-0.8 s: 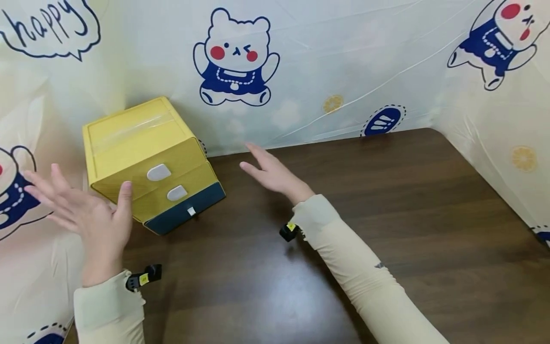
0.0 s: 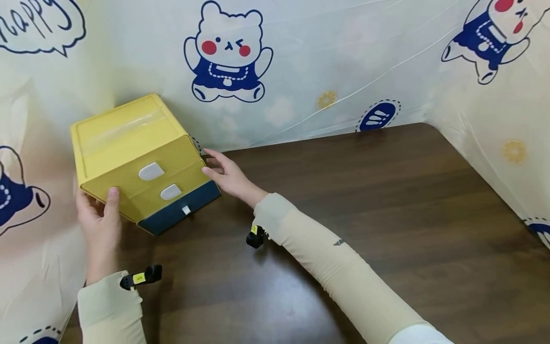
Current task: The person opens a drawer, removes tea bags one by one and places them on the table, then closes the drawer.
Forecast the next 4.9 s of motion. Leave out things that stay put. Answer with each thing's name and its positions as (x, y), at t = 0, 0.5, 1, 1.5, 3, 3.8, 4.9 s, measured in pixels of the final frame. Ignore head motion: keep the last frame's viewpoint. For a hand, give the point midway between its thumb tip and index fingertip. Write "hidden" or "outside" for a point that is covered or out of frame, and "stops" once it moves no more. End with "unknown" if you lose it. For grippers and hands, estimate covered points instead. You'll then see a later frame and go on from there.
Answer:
yellow and navy drawer cabinet: (144, 163) (145, 163) (147, 164) (159, 164) (251, 143) (274, 138) (276, 134)
yellow drawer with white handle: (144, 172) (145, 172) (147, 173) (158, 173) (252, 157) (277, 149) (279, 144)
left hand: (92, 183) (100, 183) (105, 185) (119, 183) (211, 157) (230, 147) (223, 135)
right hand: (194, 159) (192, 160) (194, 162) (206, 164) (292, 159) (313, 152) (321, 136)

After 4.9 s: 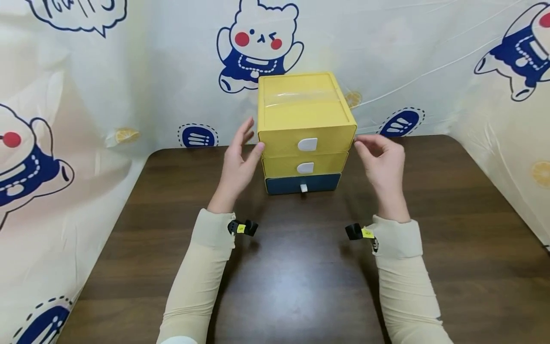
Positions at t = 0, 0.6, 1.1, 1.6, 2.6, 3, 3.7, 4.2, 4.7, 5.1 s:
yellow drawer with white handle: (306, 142) (303, 143) (304, 143) (306, 147) (311, 165) (313, 172) stops
right hand: (349, 138) (319, 128) (303, 146) (309, 150) (323, 196) (329, 209) (320, 202) (307, 138) (279, 128) (274, 143)

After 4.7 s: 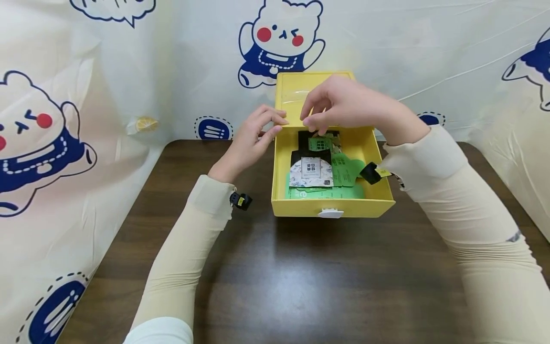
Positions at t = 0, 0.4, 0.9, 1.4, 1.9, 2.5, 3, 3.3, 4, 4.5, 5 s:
black and white floral tea bag: (311, 168) (311, 168) (308, 171) (307, 178) (309, 180) (310, 183) (316, 171) (337, 147) (399, 126) (421, 145) (417, 173)
right hand: (297, 124) (291, 140) (291, 153) (292, 165) (292, 165) (293, 157) (305, 132) (331, 109) (406, 97) (428, 122) (421, 156)

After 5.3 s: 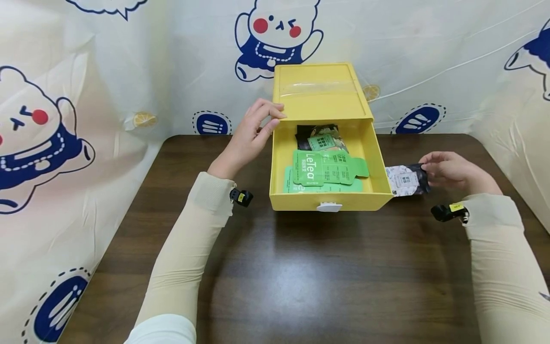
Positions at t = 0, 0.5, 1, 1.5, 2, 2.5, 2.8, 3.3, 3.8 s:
black and white floral tea bag: (407, 180) (406, 190) (400, 207) stops
right hand: (412, 166) (411, 174) (418, 165) (406, 106) (346, 86) (309, 122) (302, 139) (299, 151) (303, 168)

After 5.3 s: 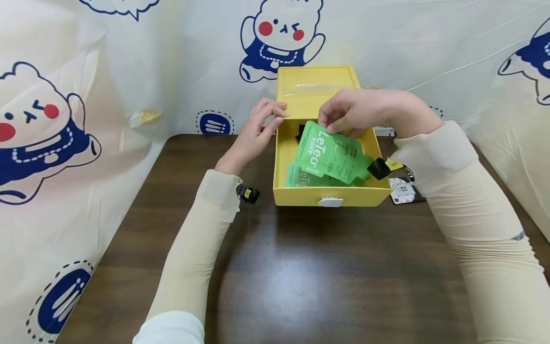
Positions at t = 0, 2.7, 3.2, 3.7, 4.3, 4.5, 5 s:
green LeTea packet: (332, 155) (407, 187) (403, 194) stops
right hand: (318, 133) (413, 176) (409, 139) (369, 89) (310, 123) (305, 140) (301, 164)

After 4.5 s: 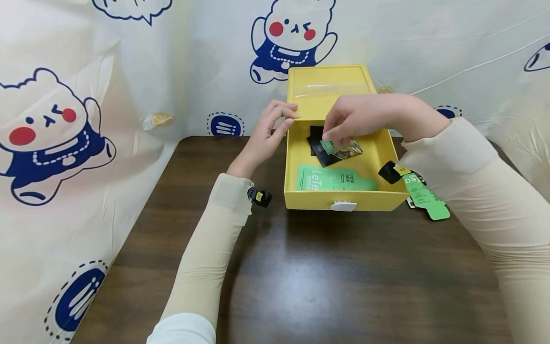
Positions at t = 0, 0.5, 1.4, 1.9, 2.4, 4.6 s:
mint green LeTea packet: (334, 180) (334, 180) (332, 178) (334, 167) (349, 142) (437, 187)
right hand: (317, 141) (312, 166) (311, 169) (317, 150) (336, 121) (438, 179)

